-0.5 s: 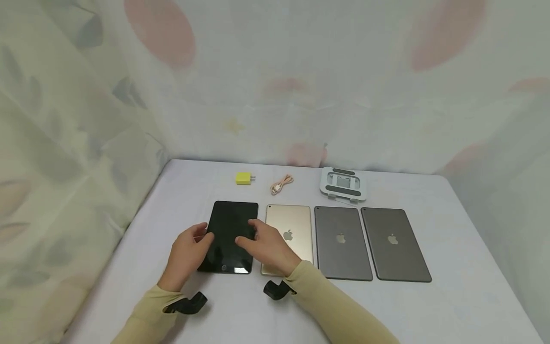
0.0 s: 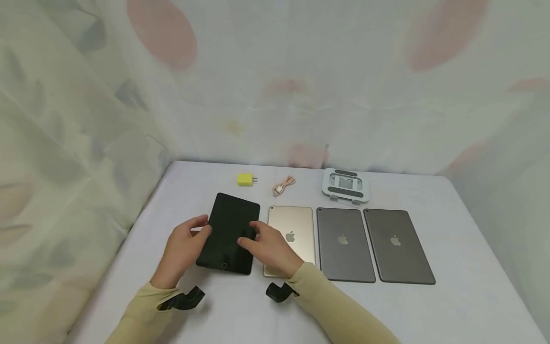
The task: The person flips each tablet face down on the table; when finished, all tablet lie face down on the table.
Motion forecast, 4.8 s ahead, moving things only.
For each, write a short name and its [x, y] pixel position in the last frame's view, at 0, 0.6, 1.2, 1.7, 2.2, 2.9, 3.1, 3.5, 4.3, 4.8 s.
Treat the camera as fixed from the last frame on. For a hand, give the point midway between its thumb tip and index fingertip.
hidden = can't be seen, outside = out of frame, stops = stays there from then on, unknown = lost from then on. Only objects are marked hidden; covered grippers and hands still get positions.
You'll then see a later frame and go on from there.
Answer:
small space-gray tablet with black screen: [229, 232] [233, 230] [236, 228] [237, 227] [239, 227] [248, 223] [252, 224] [258, 230] [246, 235] [240, 237]
left hand: [201, 221] [207, 215] [215, 214] [223, 213] [227, 215] [240, 223] [242, 224] [245, 226] [228, 225] [222, 225]
right hand: [237, 232] [238, 228] [235, 229] [234, 225] [232, 223] [241, 215] [247, 215] [261, 218] [259, 229] [255, 231]

